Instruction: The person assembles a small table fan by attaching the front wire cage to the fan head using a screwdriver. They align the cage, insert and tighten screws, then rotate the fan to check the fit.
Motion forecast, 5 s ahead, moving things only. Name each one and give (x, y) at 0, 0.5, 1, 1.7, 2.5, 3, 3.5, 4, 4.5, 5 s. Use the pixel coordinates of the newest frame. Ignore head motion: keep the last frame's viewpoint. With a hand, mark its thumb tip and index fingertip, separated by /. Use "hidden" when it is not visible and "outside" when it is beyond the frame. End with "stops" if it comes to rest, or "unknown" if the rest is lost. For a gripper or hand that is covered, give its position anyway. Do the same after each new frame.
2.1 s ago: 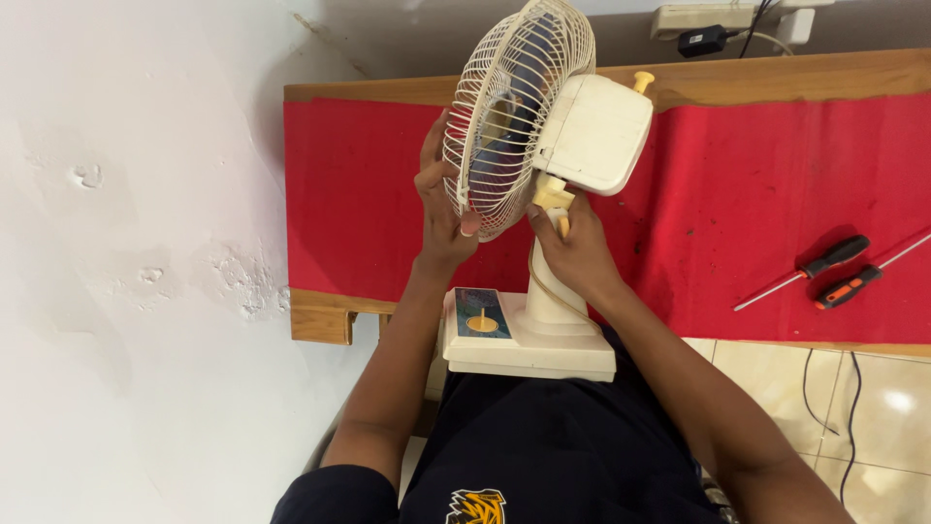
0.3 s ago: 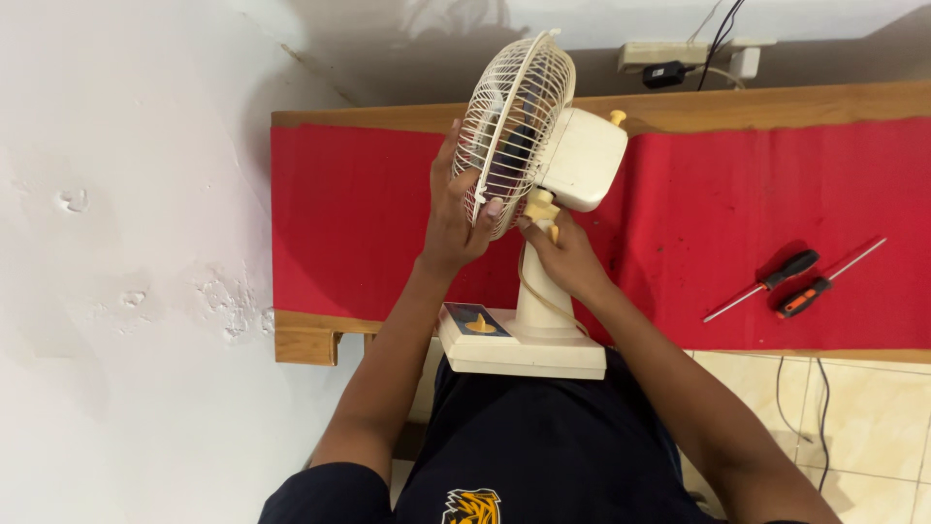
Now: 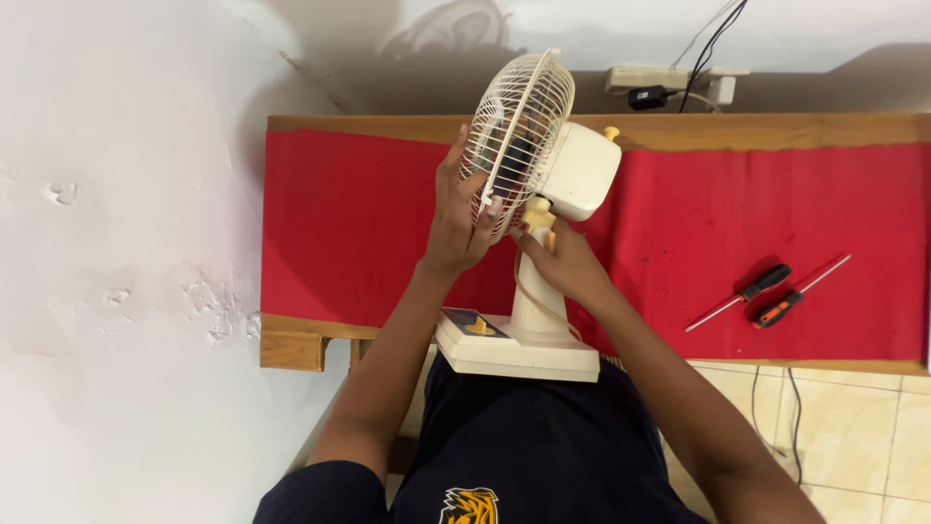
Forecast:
cream table fan with wire cage: (529, 204) (539, 211) (556, 214) (543, 211) (535, 211) (536, 210) (536, 208) (544, 210) (546, 213) (561, 217)
left hand: (495, 200)/(491, 162) (511, 198)/(505, 169) (530, 204)/(530, 176) (529, 204)/(527, 175) (528, 208)/(520, 177) (526, 209)/(519, 176) (523, 206)/(513, 177) (523, 208)/(517, 182) (529, 224)/(524, 195) (513, 240)/(496, 220)
right hand: (514, 232)/(531, 219) (535, 255)/(543, 239) (703, 273)/(708, 279) (610, 232)/(644, 197) (518, 213)/(595, 97) (517, 213)/(596, 106) (516, 213)/(593, 105) (647, 181)/(574, 172) (559, 153)/(537, 150) (599, 131)/(586, 118)

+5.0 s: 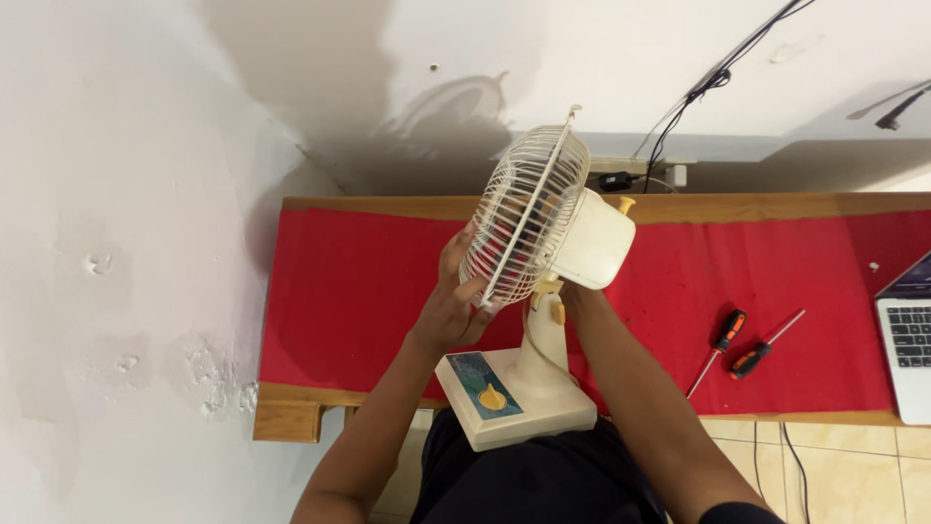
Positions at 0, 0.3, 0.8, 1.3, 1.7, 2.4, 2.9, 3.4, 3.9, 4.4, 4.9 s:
cream table fan with wire cage: (541, 277) (556, 278) (553, 272) (546, 272) (536, 280) (512, 285) (500, 292) stops
left hand: (500, 298)/(485, 280) (495, 305)/(482, 283) (481, 311)/(449, 281) (438, 269)/(437, 226) (426, 265)/(444, 230) (443, 238)/(436, 216) (468, 297)/(412, 214) (452, 279)/(405, 224) (454, 280)/(403, 217) (466, 281)/(399, 205) (468, 282)/(403, 213)
right hand: (569, 202)/(557, 191) (593, 215)/(583, 202) (587, 224)/(581, 208) (575, 236)/(572, 217) (592, 235)/(624, 206) (554, 266)/(606, 215) (530, 292)/(589, 209) (571, 294)/(581, 233) (585, 294)/(596, 241) (556, 295)/(597, 234) (556, 292)/(594, 235)

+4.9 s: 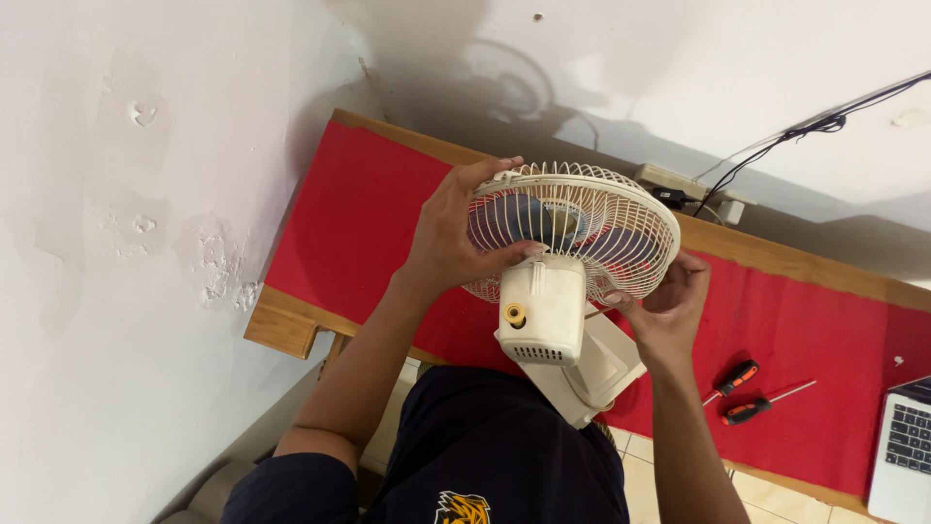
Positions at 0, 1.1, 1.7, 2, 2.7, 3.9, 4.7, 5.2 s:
cream table fan with wire cage: (561, 275) (546, 274) (537, 279) (540, 278) (545, 282) (557, 271) stops
large black and orange screwdriver: (724, 387) (724, 387) (724, 387) (724, 387) (724, 387) (856, 325) (782, 287) (766, 301)
left hand: (542, 257)/(505, 164) (503, 254)/(479, 163) (494, 239)/(467, 172) (499, 240)/(471, 173) (506, 249)/(478, 179) (505, 239)/(475, 174) stops
right hand: (611, 295)/(666, 251) (627, 290)/(655, 247) (638, 270)/(638, 259) (641, 268)/(643, 264) (639, 279)/(644, 266) (838, 329)/(834, 317) (774, 284)/(779, 274) (764, 292)/(772, 288)

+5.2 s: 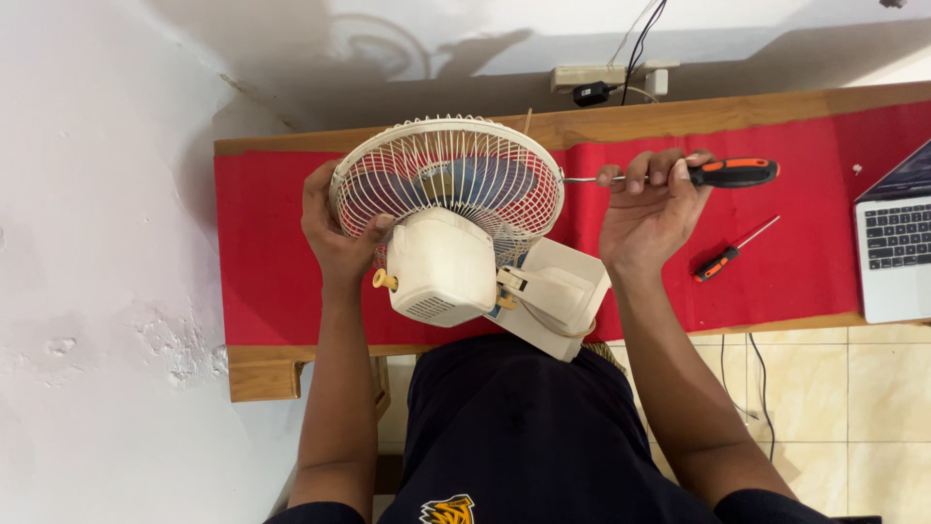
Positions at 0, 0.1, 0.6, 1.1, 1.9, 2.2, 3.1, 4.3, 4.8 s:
cream table fan with wire cage: (463, 230) (462, 232) (464, 230) (490, 221) (496, 253) (497, 246) (504, 240) (513, 220) (514, 223)
large black and orange screwdriver: (684, 176) (683, 176) (604, 182) (638, 256) (546, 270) (544, 264) (699, 187) (683, 240) (677, 241)
left hand: (391, 221)/(344, 163) (389, 221)/(340, 163) (389, 222)/(346, 162) (394, 200)/(372, 134) (484, 254)/(477, 240) (483, 251)/(478, 241) (478, 251)/(475, 246) (460, 240)/(452, 241) (504, 254)/(494, 236)
right hand: (681, 166)/(688, 158) (679, 164)/(688, 158) (560, 189)/(588, 182) (580, 224)/(613, 238) (497, 253)/(536, 258) (498, 254)/(534, 251) (637, 214)/(693, 191) (621, 245)/(675, 239) (619, 247)/(668, 242)

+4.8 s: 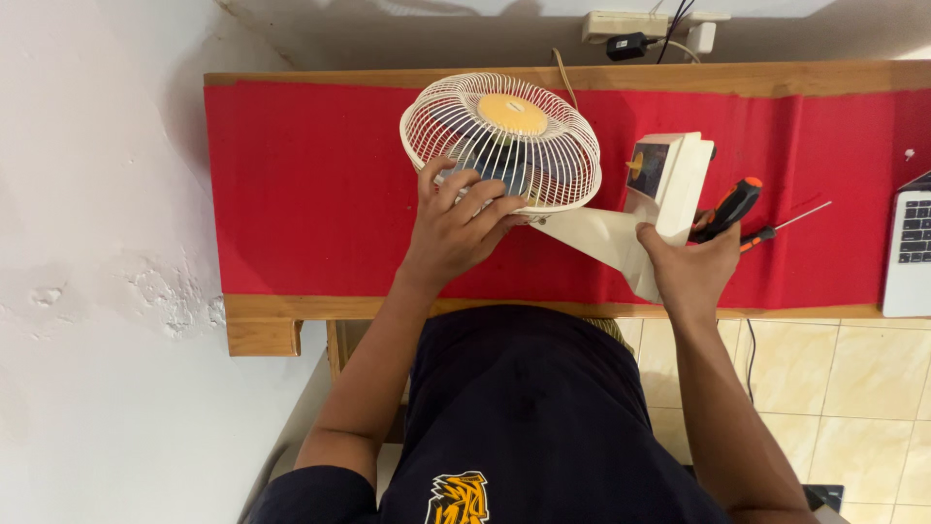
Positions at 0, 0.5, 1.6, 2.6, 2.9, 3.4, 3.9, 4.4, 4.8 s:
cream table fan with wire cage: (538, 189) (539, 185) (544, 185) (521, 193) (526, 176) (527, 150) (518, 147) (526, 155) (536, 164)
large black and orange screwdriver: (716, 221) (714, 222) (711, 220) (612, 132) (647, 148) (672, 163) (652, 223) (716, 189) (692, 214)
left hand: (528, 222)/(519, 202) (527, 209)/(522, 199) (540, 229)/(535, 217) (402, 194)/(408, 163) (382, 166)/(398, 122) (355, 101)/(391, 50) (378, 165)/(369, 67) (385, 160)/(382, 70) (428, 217)/(426, 102)
right hand: (645, 223)/(699, 221) (644, 224)/(696, 225) (642, 205)/(703, 188) (562, 139)/(585, 155) (592, 153)/(606, 143) (601, 192)/(655, 158) (568, 238)/(638, 209) (636, 231)/(690, 199) (614, 247)/(639, 179)

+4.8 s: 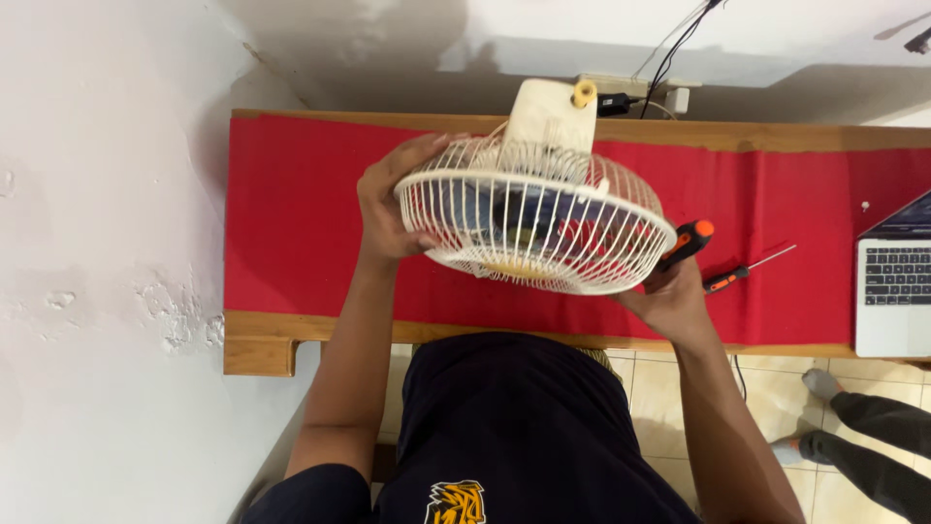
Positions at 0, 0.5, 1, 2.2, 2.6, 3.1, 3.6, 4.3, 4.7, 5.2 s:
cream table fan with wire cage: (535, 201) (531, 205) (522, 232) (532, 233) (543, 221) (548, 239) (532, 270) (540, 276) (540, 280) (508, 268)
large black and orange screwdriver: (675, 252) (687, 236) (664, 257) (692, 327) (723, 317) (774, 245) (701, 255) (675, 261) (676, 270) (617, 296)
left hand: (440, 242)/(441, 142) (464, 279)/(450, 157) (453, 306)/(428, 209) (433, 227)/(427, 218) (440, 206)/(447, 202) (496, 218)/(505, 173) (484, 239)/(501, 216) (509, 245)/(514, 232) (517, 256)/(520, 250) (542, 307)/(543, 288)
right hand: (605, 281)/(627, 219) (619, 291)/(665, 232) (600, 302)/(641, 259) (612, 300)/(655, 299) (650, 269)/(682, 278) (737, 226)/(734, 241) (680, 247)/(675, 265) (666, 263)/(645, 251) (642, 273)/(638, 252) (580, 298)/(606, 290)

